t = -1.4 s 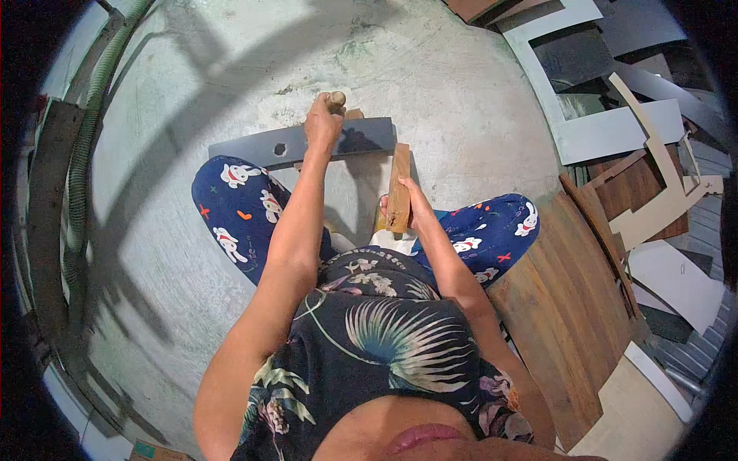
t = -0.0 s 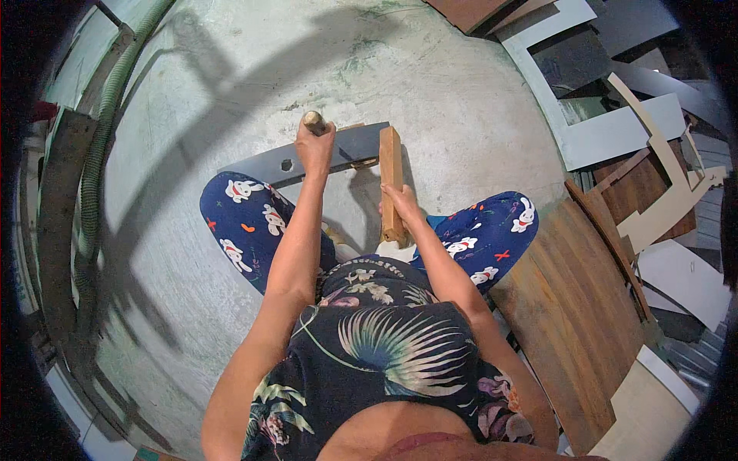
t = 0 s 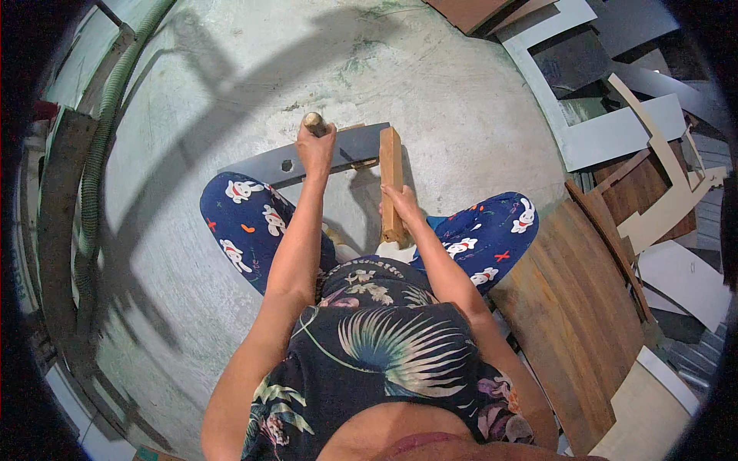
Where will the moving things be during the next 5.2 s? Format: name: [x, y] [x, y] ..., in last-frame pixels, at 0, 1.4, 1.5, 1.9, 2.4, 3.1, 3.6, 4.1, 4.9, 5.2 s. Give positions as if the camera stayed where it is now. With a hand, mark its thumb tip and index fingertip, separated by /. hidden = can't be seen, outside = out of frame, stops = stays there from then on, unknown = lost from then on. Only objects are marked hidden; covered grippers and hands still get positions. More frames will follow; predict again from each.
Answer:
wooden-handled chisel: [316, 127] [325, 137] [313, 144] [328, 143] [332, 140] [327, 138] [324, 136] [315, 139] [329, 126] [333, 122]
long square wooden block: [391, 183] [391, 182] [380, 186] [392, 187] [393, 166] [330, 135] [376, 131] [402, 167] stops
left hand: [330, 124]/[318, 121] [339, 131]/[332, 133] [322, 136]/[313, 142] [340, 136]/[331, 138] [345, 135]/[336, 136] [349, 137]/[346, 134] [338, 131]/[326, 134] [323, 134]/[315, 135] [332, 121]/[319, 118] [337, 118]/[325, 112]
right hand: [381, 185]/[389, 188] [380, 189]/[392, 190] [370, 192]/[377, 187] [381, 195]/[394, 192] [385, 185]/[404, 172] [363, 181]/[363, 127] [379, 162]/[393, 127] [395, 178]/[403, 169] [393, 177]/[405, 166] [393, 175]/[407, 164]

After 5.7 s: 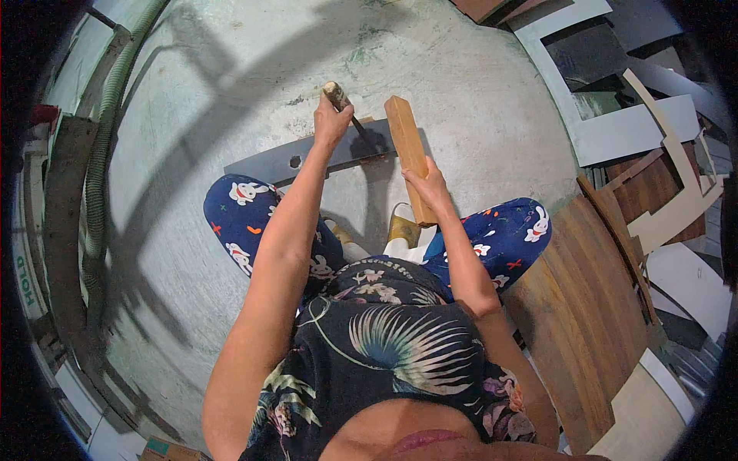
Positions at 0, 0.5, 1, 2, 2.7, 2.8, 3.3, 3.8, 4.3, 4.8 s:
wooden-handled chisel: [346, 111] [347, 109] [353, 100] [360, 96] [354, 111] [354, 111] [351, 117] [332, 128] [335, 131] [340, 131]
long square wooden block: [412, 159] [412, 160] [413, 157] [401, 99] [444, 187] [435, 189] [434, 178] [430, 160] [429, 155] [360, 146]
left hand: [351, 106]/[338, 99] [351, 105]/[337, 94] [360, 101]/[344, 86] [367, 104]/[353, 87] [359, 114]/[347, 97] [356, 116]/[345, 98] [354, 121]/[344, 105] [347, 124]/[326, 122] [350, 128]/[335, 123] [350, 136]/[337, 128]
right hand: [403, 172]/[416, 159] [404, 173]/[417, 160] [403, 173]/[419, 158] [406, 131]/[423, 85] [429, 187]/[442, 185] [422, 188]/[436, 186] [422, 178]/[434, 174] [421, 165]/[437, 155] [420, 163]/[440, 146] [391, 192]/[400, 138]

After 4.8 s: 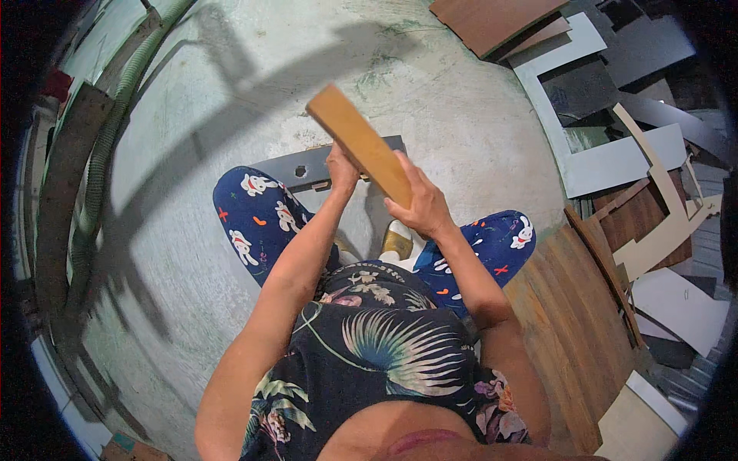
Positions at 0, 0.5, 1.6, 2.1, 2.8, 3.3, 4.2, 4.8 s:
wooden-handled chisel: [350, 145] [354, 146] [401, 164] [402, 162] [397, 142] [363, 132] [343, 136] [340, 136]
long square wooden block: [371, 154] [436, 148] [470, 166] [459, 184] [445, 181] [423, 187] [409, 197] [407, 197]
left hand: [358, 151]/[347, 142] [367, 147]/[356, 138] [410, 170]/[415, 162] [409, 167]/[414, 159] [401, 150]/[402, 136] [372, 133]/[364, 122] [349, 138]/[343, 126] [351, 138]/[344, 128]
right hand: [393, 199]/[407, 151] [431, 176]/[452, 149] [459, 184]/[469, 171] [434, 202]/[465, 190] [433, 198]/[449, 185] [423, 185]/[418, 188] [405, 191]/[401, 197] [402, 191]/[401, 197]

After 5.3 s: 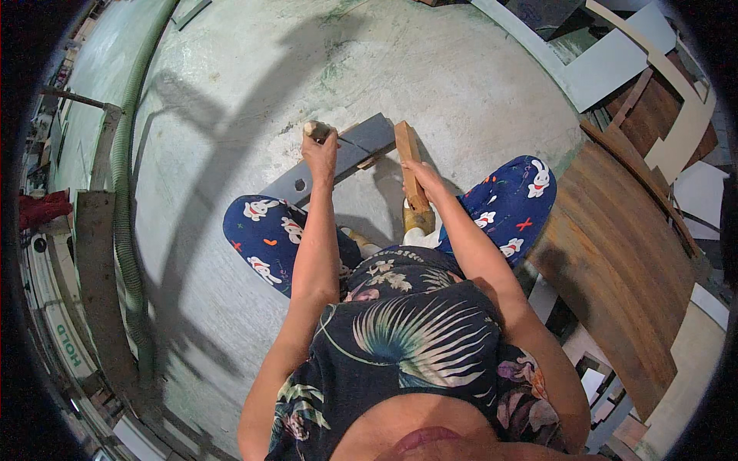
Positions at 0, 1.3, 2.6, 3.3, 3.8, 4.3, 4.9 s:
long square wooden block: [412, 166] [410, 164] [328, 126] [429, 110] [429, 145] [435, 149] [437, 155]
left hand: [331, 129]/[324, 128] [338, 138]/[333, 131] [345, 135]/[339, 131] [345, 135]/[336, 130] [341, 134]/[333, 134] [331, 128]/[323, 129] [340, 131]/[329, 132]
right hand: [402, 161]/[406, 168] [399, 163]/[408, 161] [369, 156]/[353, 105] [432, 132]/[440, 104] [431, 156]/[439, 137] [436, 160]/[447, 143] [434, 164]/[442, 156]

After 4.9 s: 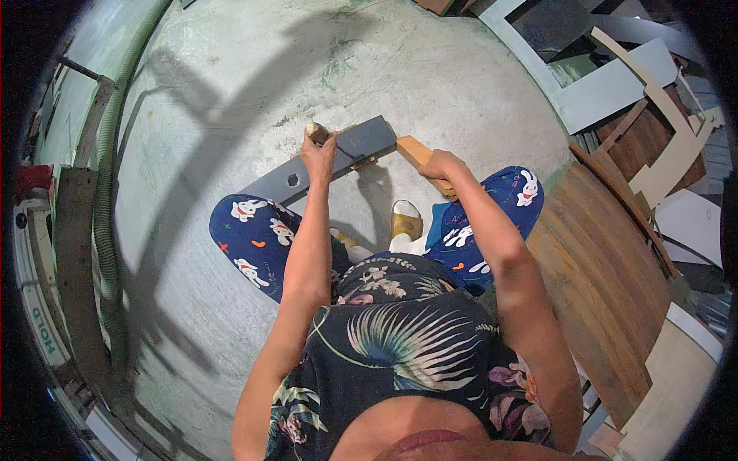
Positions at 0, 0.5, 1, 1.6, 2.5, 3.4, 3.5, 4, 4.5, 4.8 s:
wooden-handled chisel: [318, 136] [316, 137] [315, 136] [327, 130] [387, 153] [385, 144] [386, 144] [383, 143] [372, 132] [333, 117]
long square wooden block: [428, 165] [422, 155] [422, 153] [422, 155] [422, 157] [426, 153] [428, 152] [442, 123] [424, 165] [422, 164]
left hand: [334, 133]/[323, 132] [332, 133]/[322, 135] [329, 131]/[322, 131] [340, 130]/[334, 121] [396, 163]/[402, 146] [398, 150]/[398, 136] [399, 151]/[400, 136] [394, 151]/[396, 135] [376, 142]/[370, 121] [342, 117]/[335, 107]
right hand: [425, 173]/[432, 166] [419, 165]/[428, 155] [418, 165]/[431, 151] [417, 166]/[429, 149] [414, 167]/[431, 155] [423, 162]/[432, 153] [425, 162]/[436, 149] [434, 137]/[451, 121] [420, 174]/[433, 162] [418, 175]/[431, 161]

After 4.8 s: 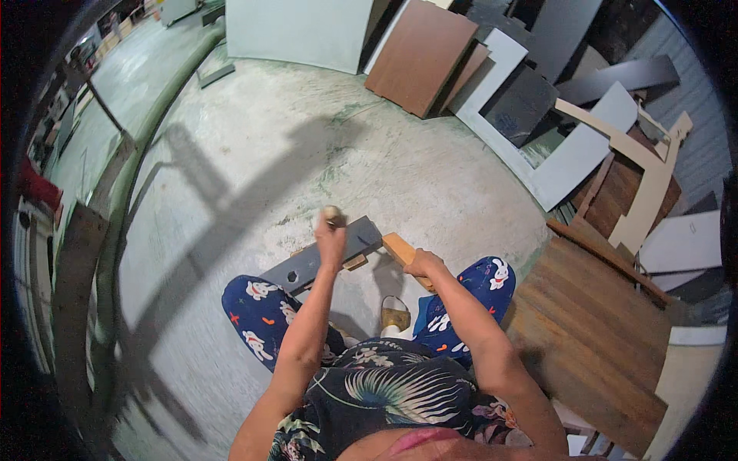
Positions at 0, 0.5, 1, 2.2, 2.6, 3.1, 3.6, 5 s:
wooden-handled chisel: [333, 219] [274, 229] [323, 227] stops
long square wooden block: [411, 260] [409, 259] [408, 260] [409, 260] [413, 248] [397, 217] [389, 216] [400, 199]
left hand: [341, 220]/[335, 210] [282, 224]/[276, 221] [331, 231]/[323, 223] stops
right hand: [407, 271]/[418, 258] [405, 271]/[415, 259] [403, 271]/[414, 261] [406, 270]/[417, 258] [407, 258]/[420, 245] [399, 239]/[414, 214] [394, 241]/[408, 210] [400, 228]/[418, 200]

